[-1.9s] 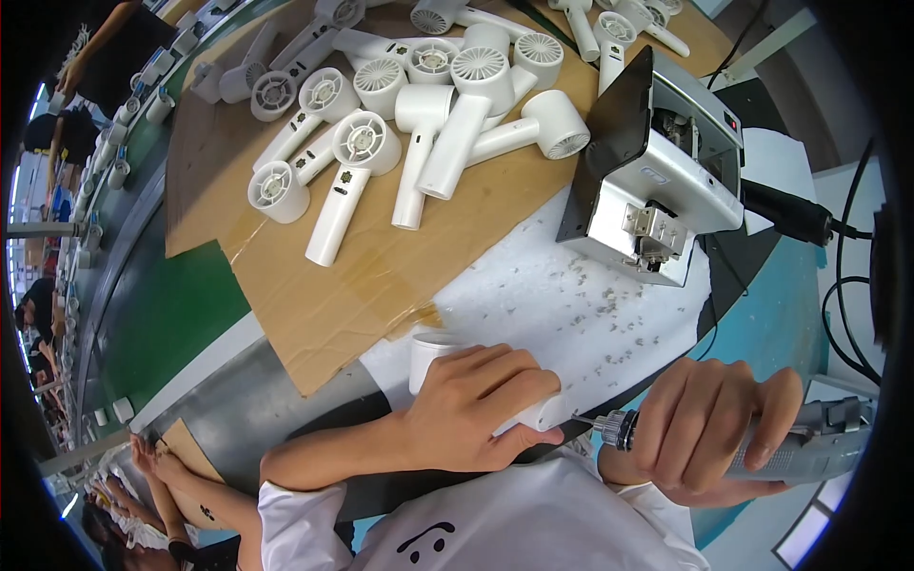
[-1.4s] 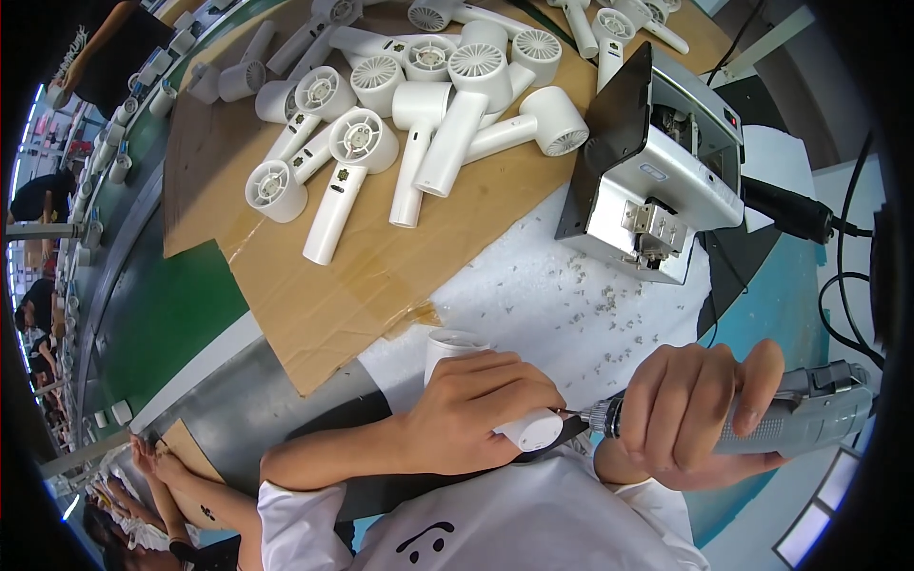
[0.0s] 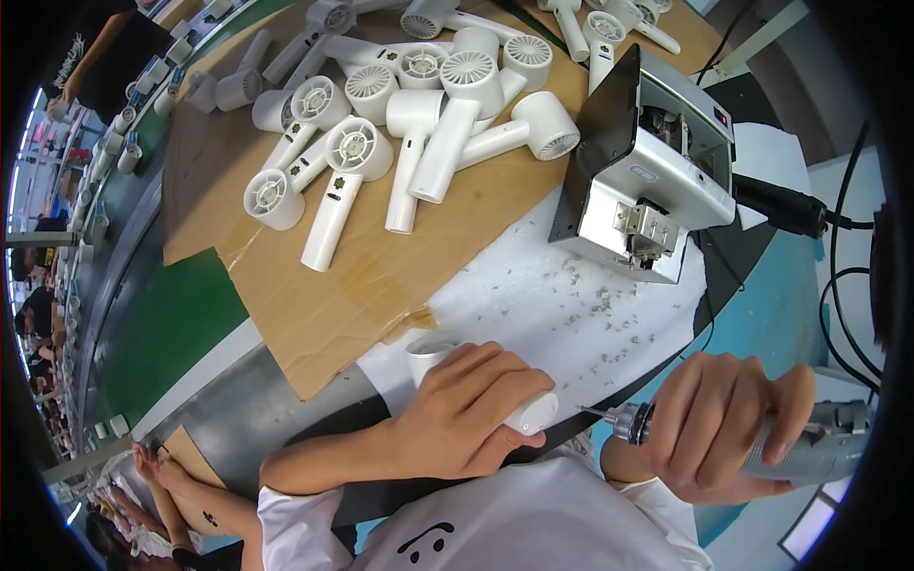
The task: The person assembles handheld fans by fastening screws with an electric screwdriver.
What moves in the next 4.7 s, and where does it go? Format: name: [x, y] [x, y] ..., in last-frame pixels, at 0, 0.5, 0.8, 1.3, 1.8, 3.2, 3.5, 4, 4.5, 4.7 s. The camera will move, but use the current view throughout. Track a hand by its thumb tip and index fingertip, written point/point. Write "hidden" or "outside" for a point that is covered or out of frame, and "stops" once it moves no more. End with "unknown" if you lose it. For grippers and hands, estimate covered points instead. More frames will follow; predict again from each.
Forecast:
grey electric screwdriver: [743, 438] [735, 431] [739, 438] [731, 426] [788, 314] [718, 372] [710, 370] [778, 322] [769, 276] [771, 277]
white handheld fan: [471, 383] [471, 383] [475, 383] [459, 383] [200, 303] [200, 303] [200, 303] hidden hidden hidden
white handheld fan: [344, 183] [344, 183] [344, 183] [344, 183] [344, 183] [437, 342] [436, 347] stops
left hand: [538, 423]/[546, 379] [546, 423]/[545, 384] [547, 422]/[543, 384] [540, 411]/[541, 384] [273, 257]/[256, 251] [519, 359]/[505, 327] [519, 363]/[505, 334] [513, 367]/[490, 343] [524, 366]/[498, 345] [520, 365]/[498, 344]
right hand: [809, 464]/[770, 429] [804, 474]/[742, 436] [803, 477]/[743, 447] [775, 458]/[720, 445] [829, 371]/[775, 282] [800, 399]/[750, 357] [784, 398]/[725, 362] [831, 407]/[791, 251] [818, 366]/[750, 201] [827, 369]/[755, 201]

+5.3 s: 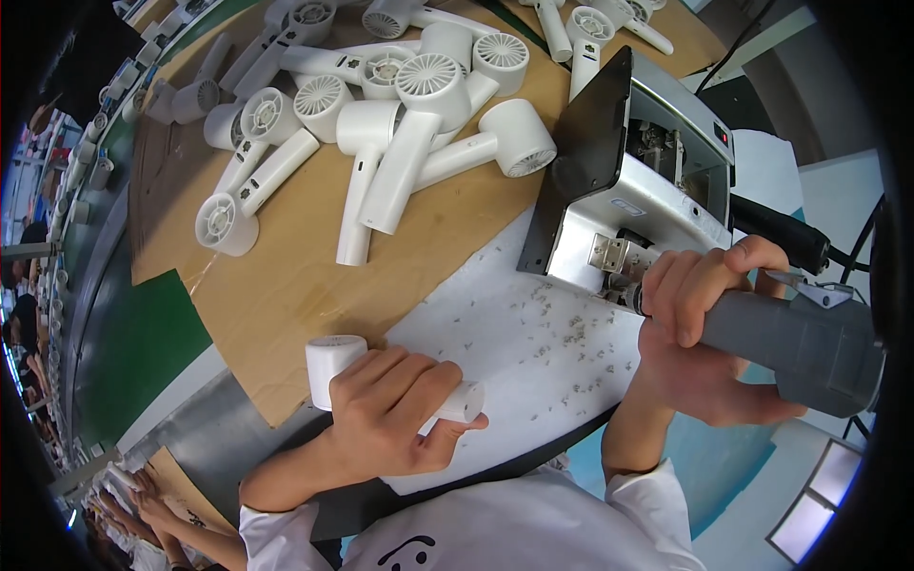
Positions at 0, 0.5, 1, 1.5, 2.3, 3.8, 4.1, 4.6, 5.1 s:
grey electric screwdriver: [757, 330] [760, 346] [759, 357] [749, 375] [747, 373] [760, 323] [750, 301] [751, 365] [749, 360]
white handheld fan: [386, 388] [385, 386] [387, 386] [387, 387] [389, 387] [369, 379] stops
right hand: [804, 427]/[742, 240] [793, 465]/[763, 274] [783, 473]/[754, 274] [744, 502]/[733, 297] [751, 481]/[731, 299] [807, 403]/[715, 234] [800, 394]/[713, 200] [772, 470]/[745, 267] [774, 459]/[729, 265]

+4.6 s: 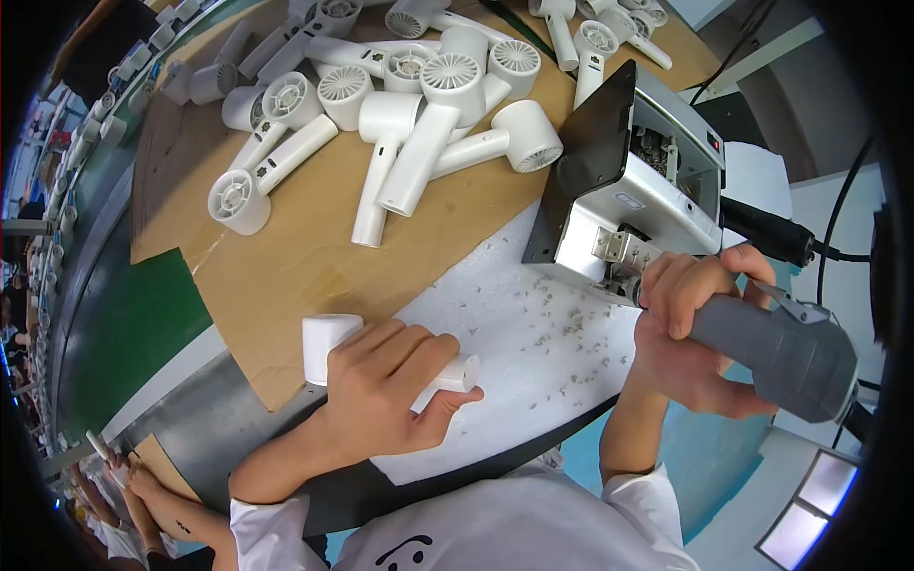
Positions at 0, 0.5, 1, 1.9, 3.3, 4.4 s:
grey electric screwdriver: [745, 334] [743, 328] [737, 319] [721, 340] [699, 417] [745, 262]
white handheld fan: [378, 361] [379, 361] [379, 361] [382, 366] [380, 388] [184, 300]
white handheld fan: [383, 156] [383, 156] [383, 156] [383, 156] [383, 156] [382, 322]
left hand: [467, 382]/[448, 358] [473, 385]/[448, 356] [470, 386]/[448, 357] [470, 386]/[455, 357] [462, 400]/[447, 372] [442, 342]/[422, 297]
right hand: [773, 435]/[734, 246] [775, 423]/[720, 242] [779, 413]/[726, 240] [791, 366]/[730, 302] [775, 469]/[726, 409] [798, 349]/[705, 216]

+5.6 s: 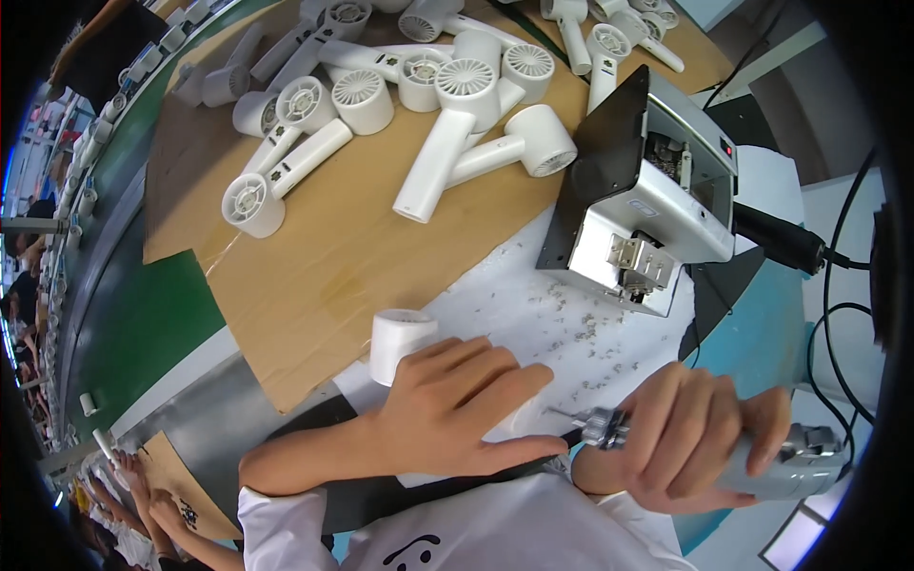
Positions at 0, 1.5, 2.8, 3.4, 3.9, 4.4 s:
grey electric screwdriver: [718, 450] [776, 337] [748, 408] [739, 445] [727, 455] [730, 440]
white handheld fan: [450, 378] [468, 377] [476, 381] stops
left hand: [537, 410]/[531, 380] [542, 435]/[551, 379] [557, 396]/[555, 376] [568, 427]/[560, 382] [566, 419]/[560, 380] [567, 414]/[558, 378]
right hand: [767, 492]/[754, 430] [827, 409]/[789, 254] [819, 429]/[800, 367] [813, 479]/[767, 425] [793, 501]/[738, 459] [784, 476]/[756, 401]

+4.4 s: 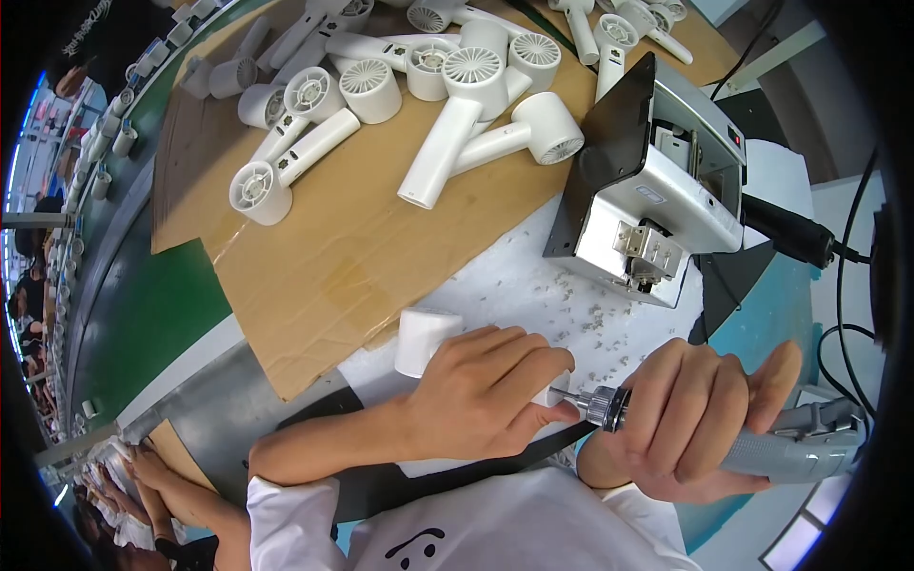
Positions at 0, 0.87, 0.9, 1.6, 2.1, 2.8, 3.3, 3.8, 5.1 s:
grey electric screwdriver: [731, 433] [769, 304] [770, 302] [746, 402] [728, 395] [785, 329] [772, 298] [773, 324] [727, 431]
white handheld fan: [473, 367] [487, 350] [488, 348] [483, 353] [477, 357] [203, 284] stops
white handheld fan: [456, 120] [456, 120] [456, 120] [456, 120] [456, 120] [456, 120] [375, 162] [431, 252] [451, 345]
left hand: [568, 403]/[559, 366] [538, 406]/[529, 362] [538, 406]/[529, 362] [544, 409]/[527, 361] [542, 395]/[530, 360] [414, 213]/[384, 197] [335, 164]/[323, 130] [464, 260]/[454, 219] [544, 383]/[533, 340]
right hand: [785, 472]/[757, 393] [807, 394]/[770, 224] [807, 394]/[766, 222] [819, 435]/[793, 361] [804, 419]/[750, 373] [814, 412]/[801, 254] [819, 367]/[771, 219] [785, 426]/[757, 234] [791, 481]/[793, 381]

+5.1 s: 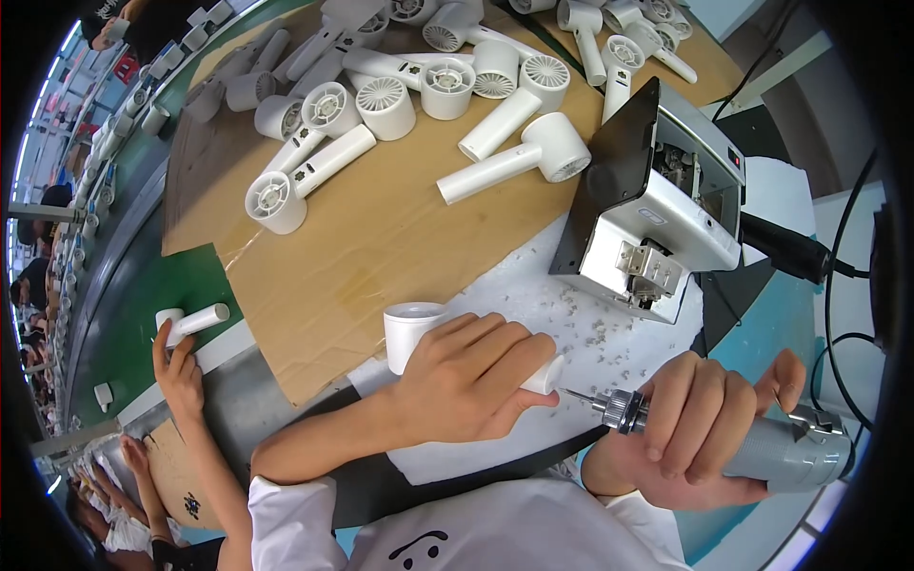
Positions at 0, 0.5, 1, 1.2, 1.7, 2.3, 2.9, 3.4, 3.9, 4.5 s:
grey electric screwdriver: [725, 437] [717, 418] [767, 346] [766, 321] [743, 405] [721, 403] [777, 355] [762, 318] [745, 363] [701, 479]
white handheld fan: [461, 354] [458, 356] [455, 355] [457, 354] [463, 358] [464, 364] [190, 293] stops
white handheld fan: [303, 178] [303, 178] [303, 178] [303, 178] [303, 178] [303, 178] [303, 178] [292, 219] [392, 347] [424, 362]
left hand: [550, 393]/[540, 351] [549, 386]/[541, 345] [531, 381]/[533, 350] [535, 383]/[537, 352] [544, 386]/[543, 353] [551, 395]/[538, 352] [248, 223]/[246, 207] [334, 171]/[333, 130] [477, 330]/[444, 348] [518, 380]/[488, 388]
right hand: [789, 484]/[789, 388] [776, 458]/[748, 374] [794, 444]/[783, 277] [804, 417]/[770, 251] [813, 435]/[794, 340] [782, 433]/[748, 355] [822, 412]/[804, 281] [798, 406]/[753, 247] [797, 397]/[756, 297] [756, 538]/[764, 410]

